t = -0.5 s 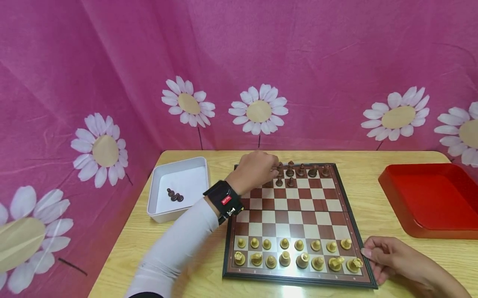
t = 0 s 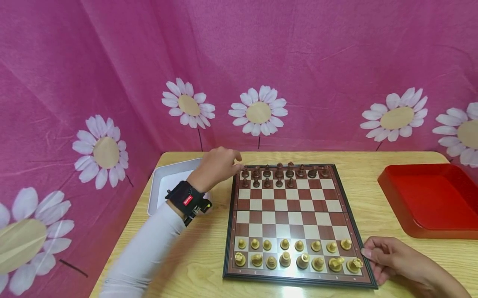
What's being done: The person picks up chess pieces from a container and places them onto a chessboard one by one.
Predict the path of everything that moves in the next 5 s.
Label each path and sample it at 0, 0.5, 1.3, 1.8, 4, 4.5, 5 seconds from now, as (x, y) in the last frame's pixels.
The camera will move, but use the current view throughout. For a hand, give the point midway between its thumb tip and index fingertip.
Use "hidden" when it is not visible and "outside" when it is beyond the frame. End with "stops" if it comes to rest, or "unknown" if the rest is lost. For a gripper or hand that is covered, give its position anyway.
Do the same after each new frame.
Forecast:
dark brown chess pawn: (171, 194) (171, 194) (171, 194) (171, 194) (228, 163) (256, 162) (291, 163)
left hand: (245, 163) (206, 164) (180, 186) (178, 190) (229, 162) (259, 158) (286, 159)

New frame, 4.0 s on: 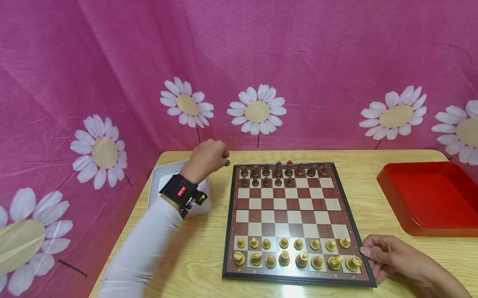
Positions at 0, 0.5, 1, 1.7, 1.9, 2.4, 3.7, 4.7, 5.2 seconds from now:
dark brown chess pawn: (226, 162) (254, 161) (289, 162) (304, 180) stops
left hand: (228, 161) (258, 157) (284, 158) (303, 171) (303, 175) (301, 175) (241, 155) (193, 184) (186, 195)

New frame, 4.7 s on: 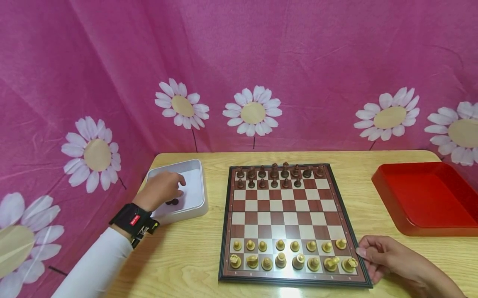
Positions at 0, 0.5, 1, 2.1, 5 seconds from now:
dark brown chess pawn: (176, 201) (176, 201) (176, 201) (186, 182) (312, 184)
left hand: (188, 186) (181, 197) (182, 196) (193, 177) (309, 177)

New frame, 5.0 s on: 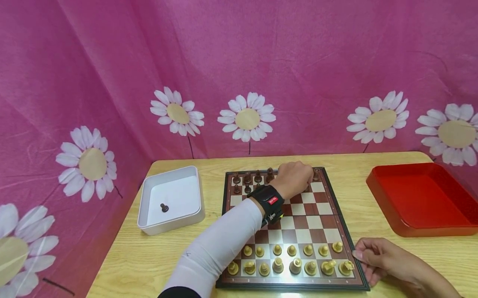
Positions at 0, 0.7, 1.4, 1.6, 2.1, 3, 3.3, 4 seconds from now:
dark brown chess pawn: (164, 208) (164, 208) (164, 208) (164, 208) (165, 206) (163, 203) (164, 195) (191, 176)
left hand: (304, 180) (286, 174) (195, 180) (184, 188) (172, 204) (169, 198) (170, 191) (195, 174)

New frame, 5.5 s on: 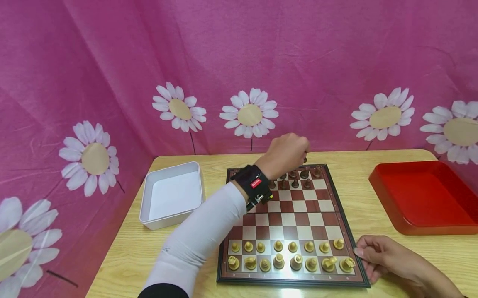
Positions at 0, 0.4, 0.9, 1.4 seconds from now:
dark brown chess pawn: (305, 159) (321, 165) (324, 179) hidden
left hand: (302, 155) (313, 162) (318, 170) unknown

